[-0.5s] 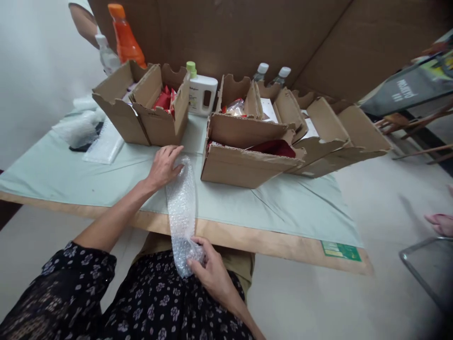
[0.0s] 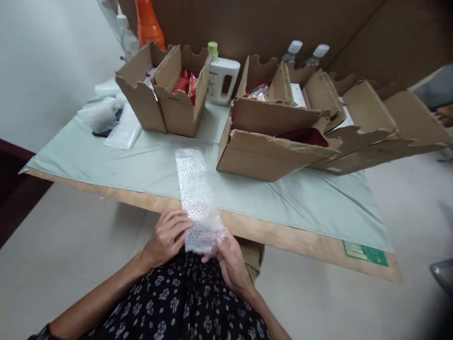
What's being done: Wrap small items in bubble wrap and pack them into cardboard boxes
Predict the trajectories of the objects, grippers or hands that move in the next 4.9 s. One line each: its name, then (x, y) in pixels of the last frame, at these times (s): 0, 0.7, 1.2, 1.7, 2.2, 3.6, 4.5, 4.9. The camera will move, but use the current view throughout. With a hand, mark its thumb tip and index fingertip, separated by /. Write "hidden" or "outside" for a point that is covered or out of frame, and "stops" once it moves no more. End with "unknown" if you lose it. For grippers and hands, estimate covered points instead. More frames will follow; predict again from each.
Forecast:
long bubble wrap strip: (196, 201) (192, 184) (192, 182) (193, 184) (192, 189) (325, 108) (284, 150) (264, 158)
left hand: (186, 230)/(194, 225) (183, 210)/(180, 191) (182, 201)/(185, 195) (183, 197)/(187, 191) (181, 199)/(184, 187) (239, 149)/(249, 130) (238, 152)/(253, 146) (239, 151)/(252, 146)
right hand: (216, 234)/(209, 228) (205, 214)/(194, 208) (205, 210)/(198, 201) (206, 200)/(199, 192) (204, 201)/(198, 193) (341, 118)/(334, 111) (302, 142)/(307, 150) (282, 154)/(276, 158)

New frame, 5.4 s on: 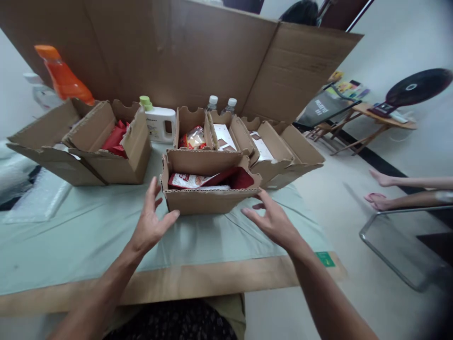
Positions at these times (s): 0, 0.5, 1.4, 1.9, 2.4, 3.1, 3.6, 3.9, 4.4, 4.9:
long bubble wrap strip: (214, 188) (162, 233) (170, 222) (164, 227) (164, 201) (146, 163) (150, 143) (149, 139) stops
cardboard box with dark red and white pouch: (209, 184) (152, 222) (161, 215) (166, 218) (173, 191) (151, 164) (155, 146) (149, 143) stops
cardboard box with bright red snack bags: (113, 144) (113, 144) (113, 144) (113, 144) (113, 144) (113, 144) (113, 144) (113, 144) (111, 143) (91, 208)
left hand: (179, 209)/(158, 176) (121, 251)/(110, 228) (126, 231)/(116, 208) (141, 242)/(113, 219) (171, 243)/(151, 207) (139, 200)/(135, 189) (156, 186)/(137, 171) (150, 210)/(144, 193) (117, 249)/(117, 238) (81, 255)/(61, 240)
right hand: (244, 204)/(245, 190) (200, 244)/(198, 220) (191, 260)/(203, 228) (204, 221)/(201, 204) (196, 229)/(202, 207) (174, 218)/(178, 196) (177, 224)/(172, 206) (178, 223)/(171, 209) (117, 167)/(114, 148) (134, 230)/(122, 233)

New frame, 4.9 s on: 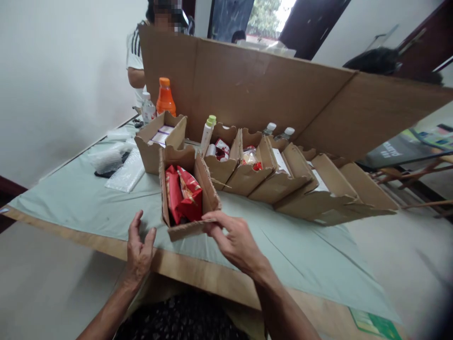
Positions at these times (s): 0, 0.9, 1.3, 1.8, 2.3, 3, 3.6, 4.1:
cardboard box with bright red snack bags: (185, 194) (263, 205) (265, 201) stops
wide bubble wrap sheet: (127, 172) (127, 172) (127, 172) (133, 183) (219, 250) (220, 263) stops
left hand: (153, 227)/(141, 211) (223, 214)/(216, 192) (146, 203)/(145, 192) (145, 201)/(144, 203) (208, 246)/(209, 238) (200, 229)/(190, 235) (199, 238)/(194, 232) (196, 241)/(189, 221)
right hand: (211, 220)/(200, 219) (274, 228)/(275, 220) (264, 252)/(264, 241) (265, 252)/(262, 244) (258, 261)/(258, 247) (251, 255)/(249, 264) (256, 289)/(254, 266) (258, 271)/(253, 257)

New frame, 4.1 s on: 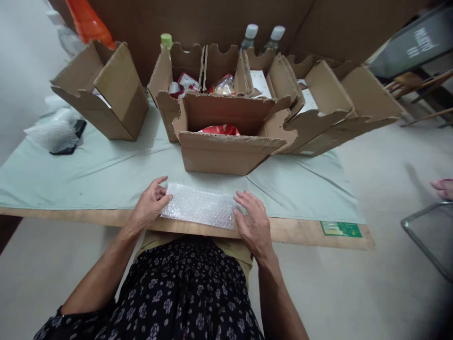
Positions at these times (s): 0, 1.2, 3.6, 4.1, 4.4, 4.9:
wide bubble wrap sheet: (200, 206) (213, 220) (206, 211) stops
left hand: (173, 194)/(167, 178) (180, 211)/(186, 199) (173, 196)/(174, 181) (181, 246)/(191, 218) (174, 237)/(191, 218) (183, 231)/(192, 232)

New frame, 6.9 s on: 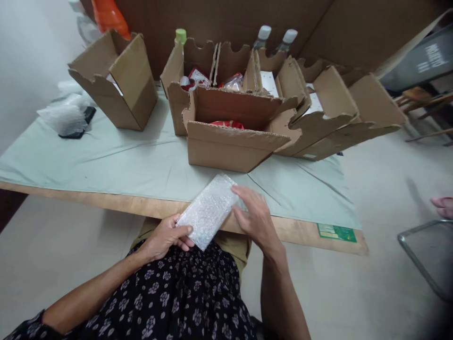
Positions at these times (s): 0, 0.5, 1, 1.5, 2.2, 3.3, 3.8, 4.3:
wide bubble wrap sheet: (207, 211) (216, 205) (216, 201) (216, 198) (216, 190) (248, 178) (265, 123) (266, 134)
left hand: (197, 228)/(191, 224) (187, 234)/(184, 212) (202, 213)/(204, 213) (204, 218)/(206, 200) (202, 194)/(203, 183) (202, 191)/(206, 179) (202, 198)/(209, 188) (203, 198)/(210, 190)
right hand: (234, 204)/(227, 188) (216, 234)/(207, 225) (232, 227)/(232, 213) (220, 220)/(213, 213) (225, 204)/(221, 195) (272, 184)/(268, 176) (274, 116)/(284, 121) (245, 136)/(249, 140)

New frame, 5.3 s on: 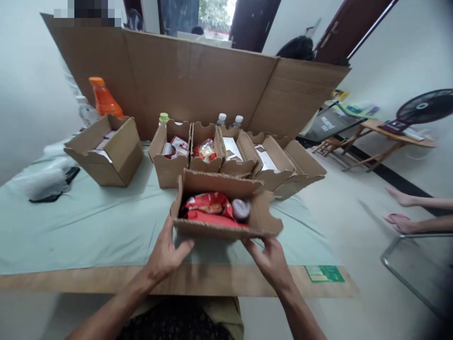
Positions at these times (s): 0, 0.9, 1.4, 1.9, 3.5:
cardboard box with bright red snack bags: (221, 208) (146, 225) (148, 214) (136, 195) (141, 148)
wide bubble wrap sheet: (241, 209) (178, 231) (169, 226) (150, 213) hidden
left hand: (188, 239)/(179, 212) (111, 234)/(108, 211) (127, 238)/(115, 218) (129, 241)/(127, 222) unknown
right hand: (241, 236)/(239, 234) (180, 282)/(187, 246) (171, 243)/(173, 228) unknown

